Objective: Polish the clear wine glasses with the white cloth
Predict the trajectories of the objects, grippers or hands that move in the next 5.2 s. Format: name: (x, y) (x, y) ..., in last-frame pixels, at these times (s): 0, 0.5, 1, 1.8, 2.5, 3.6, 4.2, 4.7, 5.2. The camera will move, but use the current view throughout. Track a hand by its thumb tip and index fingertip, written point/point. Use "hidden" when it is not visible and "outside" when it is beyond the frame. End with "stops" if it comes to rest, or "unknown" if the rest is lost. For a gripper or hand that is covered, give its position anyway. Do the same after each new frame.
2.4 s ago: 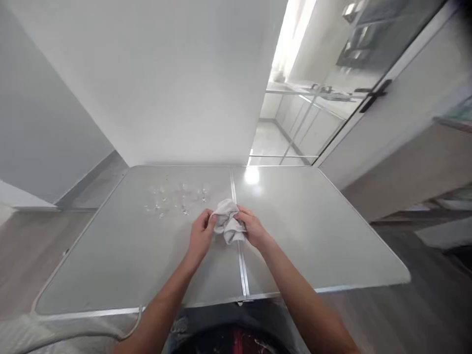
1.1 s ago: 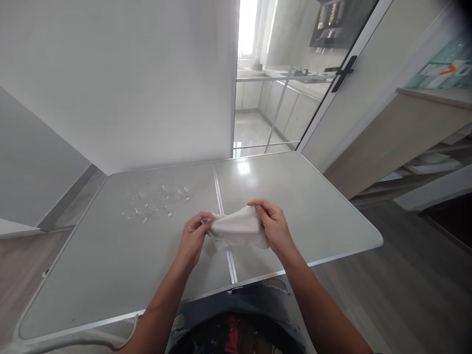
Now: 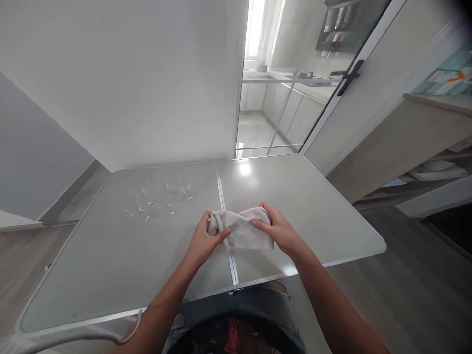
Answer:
white cloth: (241, 227) (239, 231) (230, 230) (257, 192) (238, 186) (228, 194) stops
clear wine glass: (187, 193) (187, 193) (187, 193) (187, 193) (212, 198) (221, 201) (223, 198) (224, 203) (226, 203)
left hand: (230, 229)/(222, 223) (215, 218)/(212, 225) (219, 215)/(222, 221) (199, 207)/(191, 202) (214, 201)/(209, 194) (225, 209)/(221, 201) (224, 208)/(219, 199) (226, 210)/(222, 200) (227, 212)/(223, 202)
right hand: (252, 220)/(259, 220) (257, 223)/(256, 220) (252, 224)/(252, 210) (258, 190)/(259, 184) (240, 187)/(239, 186) (236, 197)/(234, 183) (243, 190)/(233, 182) (236, 193)/(228, 191) (234, 199)/(230, 196)

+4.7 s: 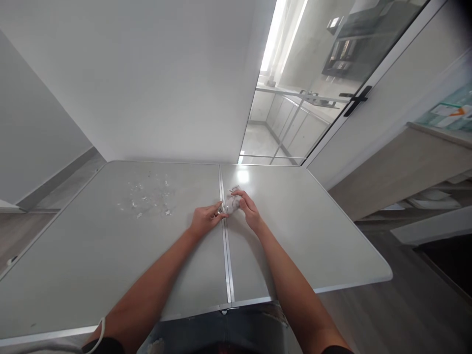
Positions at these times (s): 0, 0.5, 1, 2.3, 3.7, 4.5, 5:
white cloth: (232, 202) (235, 200) (234, 199) (227, 195) (225, 198) (224, 194) (230, 202)
left hand: (227, 215)/(224, 204) (228, 217)/(225, 205) (227, 214)/(224, 203) (221, 208)/(217, 216) (220, 213)/(217, 215) (219, 205)/(216, 216) (221, 208)/(217, 217)
right hand: (242, 198)/(232, 195) (239, 203)/(234, 200) (240, 199)/(235, 198) (242, 192)/(235, 185) (221, 212)/(214, 196) (229, 203)/(226, 189) (239, 199)/(233, 189)

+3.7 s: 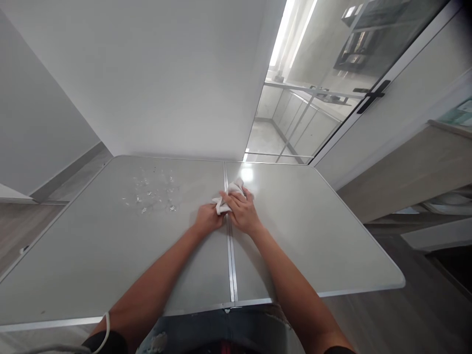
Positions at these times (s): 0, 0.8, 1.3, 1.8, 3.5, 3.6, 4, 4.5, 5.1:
white cloth: (230, 197) (230, 192) (236, 200) (231, 196) (226, 214) (232, 220) (224, 205) (225, 204) (243, 199)
clear wine glass: (226, 205) (226, 201) (229, 204) (223, 197) (216, 201) (219, 201) (215, 198) stops
left hand: (225, 211)/(222, 213) (224, 203)/(220, 214) (226, 206)/(221, 215) (225, 204)/(224, 210) (215, 195)/(216, 190) (215, 196)/(219, 191) (212, 194)/(211, 188) (214, 194)/(212, 187) (219, 199)/(210, 189)
right hand: (226, 210)/(219, 193) (235, 201)/(232, 188) (245, 198)/(239, 187) (239, 197)/(223, 200) (221, 210)/(224, 209) (225, 206)/(226, 212) (221, 210)/(223, 208) (225, 209)/(225, 205) (252, 190)/(249, 187)

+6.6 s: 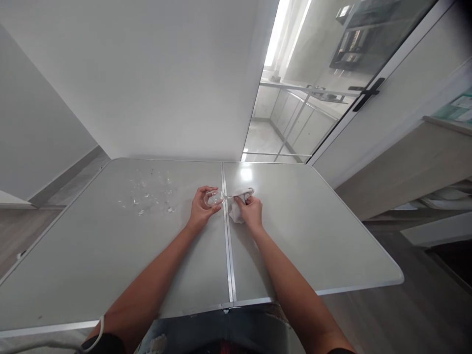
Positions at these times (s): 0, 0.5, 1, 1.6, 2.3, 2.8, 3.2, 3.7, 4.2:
white cloth: (239, 205) (239, 204) (237, 201) (249, 199) (250, 203) (234, 210) (236, 208) (260, 209) (258, 207)
clear wine glass: (217, 199) (217, 199) (218, 200) (214, 196) (214, 197) (218, 201) (230, 201) (261, 189) (260, 187)
left hand: (221, 208)/(212, 192) (221, 209)/(213, 192) (224, 211)/(214, 193) (217, 203)/(207, 189) (217, 203)/(206, 189) (223, 209)/(213, 192) (226, 213)/(217, 190) (221, 202)/(221, 206) (221, 201)/(221, 212)
right hand: (236, 198)/(239, 204) (236, 197)/(242, 209) (237, 198)/(238, 205) (253, 192)/(254, 203) (258, 189)/(256, 200) (229, 207)/(227, 200) (237, 201)/(235, 202) (258, 192)/(257, 193) (257, 193)/(257, 194)

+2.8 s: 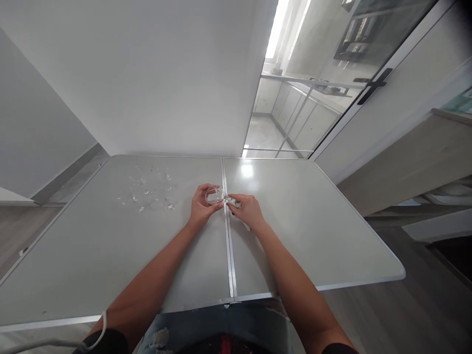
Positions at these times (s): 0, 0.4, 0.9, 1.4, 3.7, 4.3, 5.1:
white cloth: (235, 206) (236, 204) (260, 206) (259, 204) hidden (227, 213) (225, 204)
clear wine glass: (218, 198) (230, 197) (261, 185) stops
clear wine glass: (168, 200) (168, 200) (168, 200) (168, 200) (214, 207) (200, 191) (221, 208)
left hand: (223, 206)/(213, 188) (226, 210)/(216, 187) (221, 198)/(221, 203) (221, 198)/(221, 209) (227, 210)/(214, 201) (210, 194)/(198, 183) (224, 218)/(222, 200)
right hand: (229, 204)/(227, 196) (237, 197)/(235, 199) (259, 188)/(258, 190) (257, 189)/(257, 190) unknown

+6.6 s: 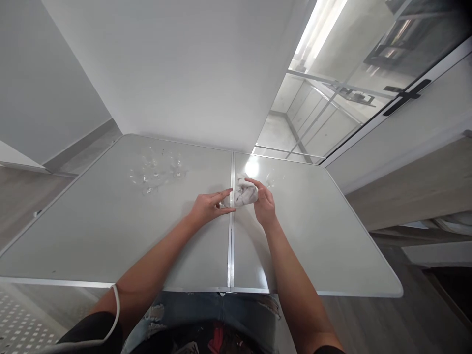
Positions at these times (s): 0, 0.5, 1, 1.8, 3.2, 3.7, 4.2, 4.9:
white cloth: (246, 193) (241, 196) (239, 196) (240, 199) (245, 198) (255, 181) (243, 183) (228, 193)
clear wine glass: (235, 199) (231, 204) (232, 199) (233, 202) (234, 210) (231, 198) (237, 194) (233, 200)
left hand: (234, 210)/(232, 193) (236, 206)/(235, 212) (231, 207)/(232, 194) (237, 212)/(234, 200) (240, 203)/(239, 216) (236, 204)/(236, 191) (238, 203)/(235, 212) (228, 208)/(226, 211)
right hand: (261, 188)/(246, 179) (261, 194)/(238, 185) (253, 189)/(235, 182) (255, 191)/(241, 178) (269, 187)/(241, 183) (265, 181)/(260, 179) (257, 184)/(241, 180) (230, 201)/(224, 198)

